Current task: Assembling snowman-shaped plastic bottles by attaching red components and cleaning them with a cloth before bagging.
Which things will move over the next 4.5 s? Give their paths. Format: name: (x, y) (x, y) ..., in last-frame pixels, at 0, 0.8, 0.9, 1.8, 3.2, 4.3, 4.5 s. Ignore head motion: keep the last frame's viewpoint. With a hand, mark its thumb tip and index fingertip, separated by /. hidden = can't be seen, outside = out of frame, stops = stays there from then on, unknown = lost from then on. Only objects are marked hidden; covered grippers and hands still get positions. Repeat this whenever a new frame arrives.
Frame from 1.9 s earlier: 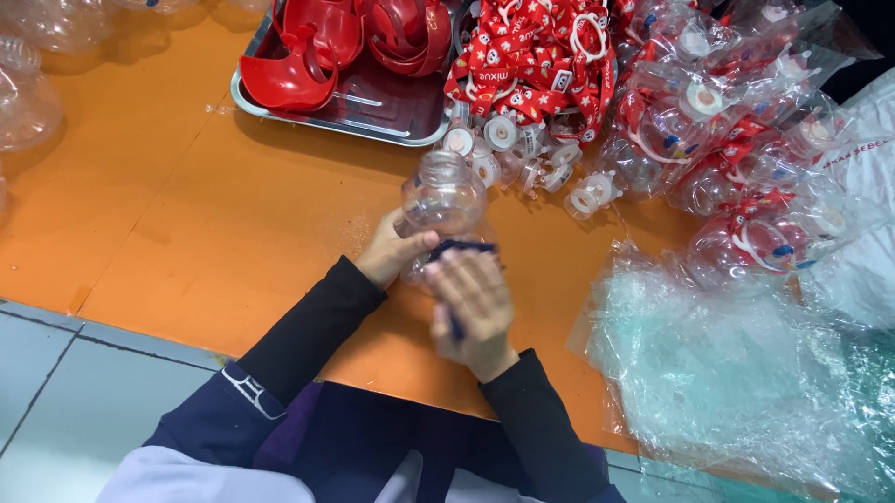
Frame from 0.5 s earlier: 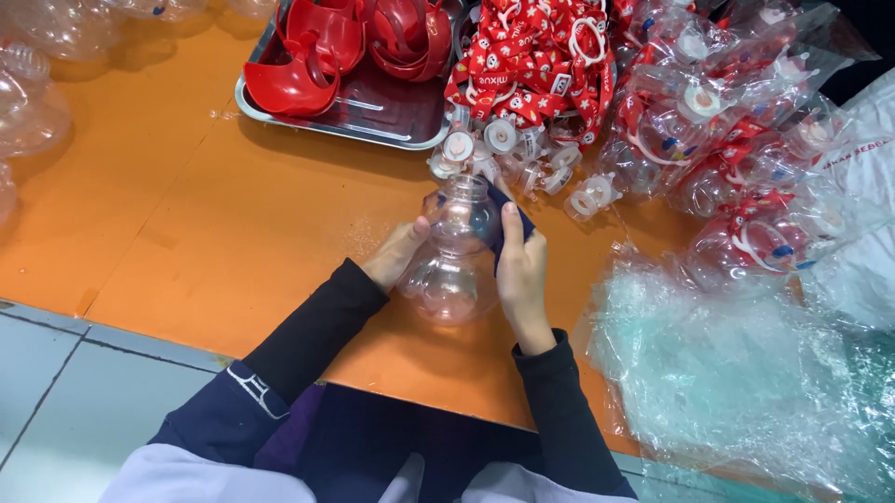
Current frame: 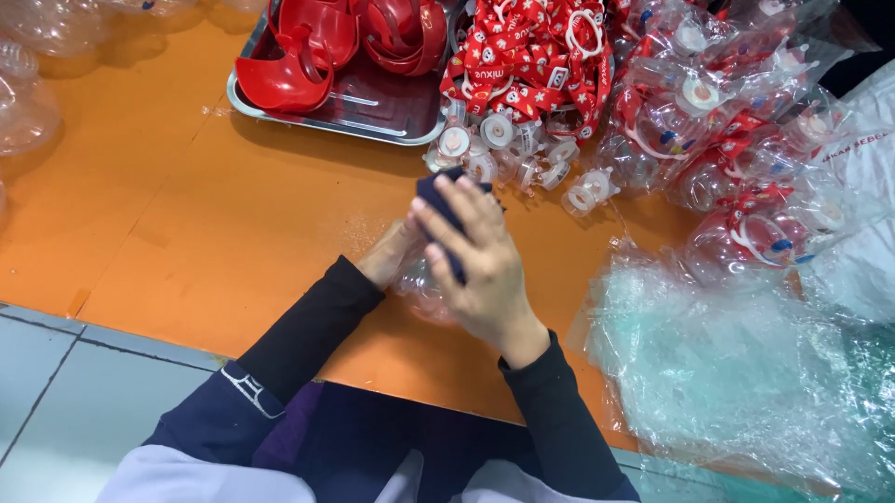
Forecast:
clear snowman-shaped bottle: (431, 272) (449, 261) (451, 262) (449, 269) (437, 257) (450, 239) (448, 247)
navy blue cloth: (447, 203) (490, 234) (505, 244) (504, 236) (483, 207) (455, 279) (502, 267)
left hand: (426, 219)/(474, 235) (449, 214)/(471, 258) (447, 213)/(473, 259) (418, 202)/(477, 244) (402, 192)/(464, 204) (418, 201)/(481, 227) (410, 196)/(478, 212)
right hand: (429, 245)/(413, 204) (504, 246)/(485, 208) (518, 250)/(503, 215) (515, 209)/(481, 231) (478, 230)/(478, 177) (454, 316)/(437, 281) (515, 280)/(495, 251)

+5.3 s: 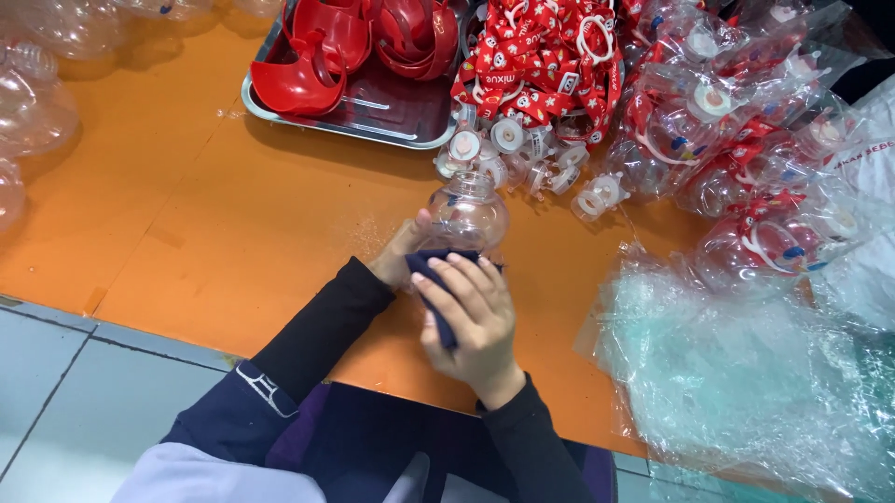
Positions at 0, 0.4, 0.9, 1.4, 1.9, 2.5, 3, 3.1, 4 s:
clear snowman-shaped bottle: (463, 231) (453, 239) (441, 228) (435, 194) (399, 154) (413, 171) stops
navy blue cloth: (445, 282) (511, 254) (498, 250) (540, 212) (541, 216) (546, 217) (548, 216) (549, 217) (576, 225)
red plastic cape piece: (298, 85) (298, 85) (298, 85) (298, 85) (298, 85) (298, 85) (303, 81) (306, 80) (494, 260)
left hand: (433, 200)/(484, 235) (408, 190)/(479, 207) (394, 186)/(467, 191) (426, 194)/(425, 184) (439, 180)/(364, 162) (379, 135)/(348, 112) (312, 97)/(314, 103) (316, 77)/(320, 76) (471, 230)/(482, 237)
right hand: (427, 312)/(414, 278) (516, 252)/(494, 234) (504, 270)/(498, 228) (570, 205)/(553, 202) (571, 209)/(556, 209) (576, 207)/(564, 212) (579, 212)/(569, 204) (580, 213)/(569, 203) (603, 221)/(581, 211)

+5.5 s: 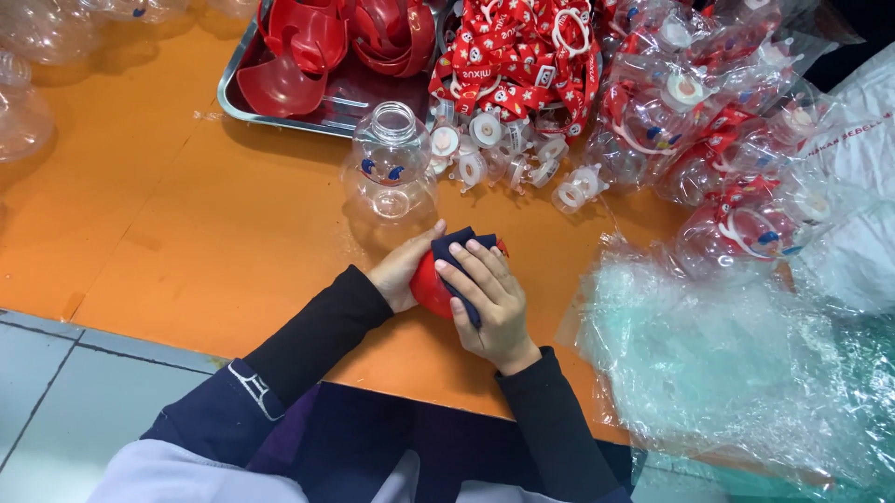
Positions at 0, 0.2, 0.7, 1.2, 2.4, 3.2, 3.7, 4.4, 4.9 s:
navy blue cloth: (461, 263) (477, 259) (553, 255) (493, 249) (450, 245) (495, 238) (473, 248) (445, 264) (450, 262)
red plastic cape piece: (447, 278) (452, 281) (460, 256) (456, 275) (476, 249) (465, 269) (450, 276) (465, 240) (464, 237)
left hand: (451, 222)/(461, 244) (454, 222)/(456, 246) (436, 201)/(456, 228) (444, 220)/(457, 250) (429, 210)/(468, 230) (438, 230)/(472, 237) (442, 228)/(457, 236) (436, 217)/(472, 234) (428, 207)/(471, 220)
right hand: (453, 294)/(438, 263) (492, 282)/(465, 250) (583, 271)/(585, 229) (495, 265)/(486, 226) (435, 288)/(429, 253) (497, 253)/(489, 219) (484, 274)/(461, 245) (418, 299)/(405, 266) (425, 297)/(412, 268)

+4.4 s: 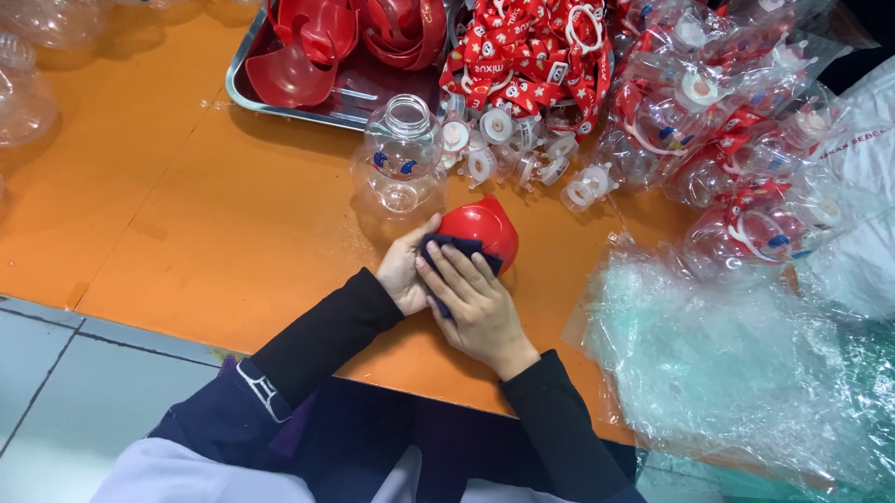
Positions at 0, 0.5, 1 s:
left hand: (446, 214)/(482, 232) (438, 204)/(481, 217) (421, 202)/(453, 207)
right hand: (425, 296)/(414, 262) (433, 295)/(420, 265) (448, 291)/(438, 266)

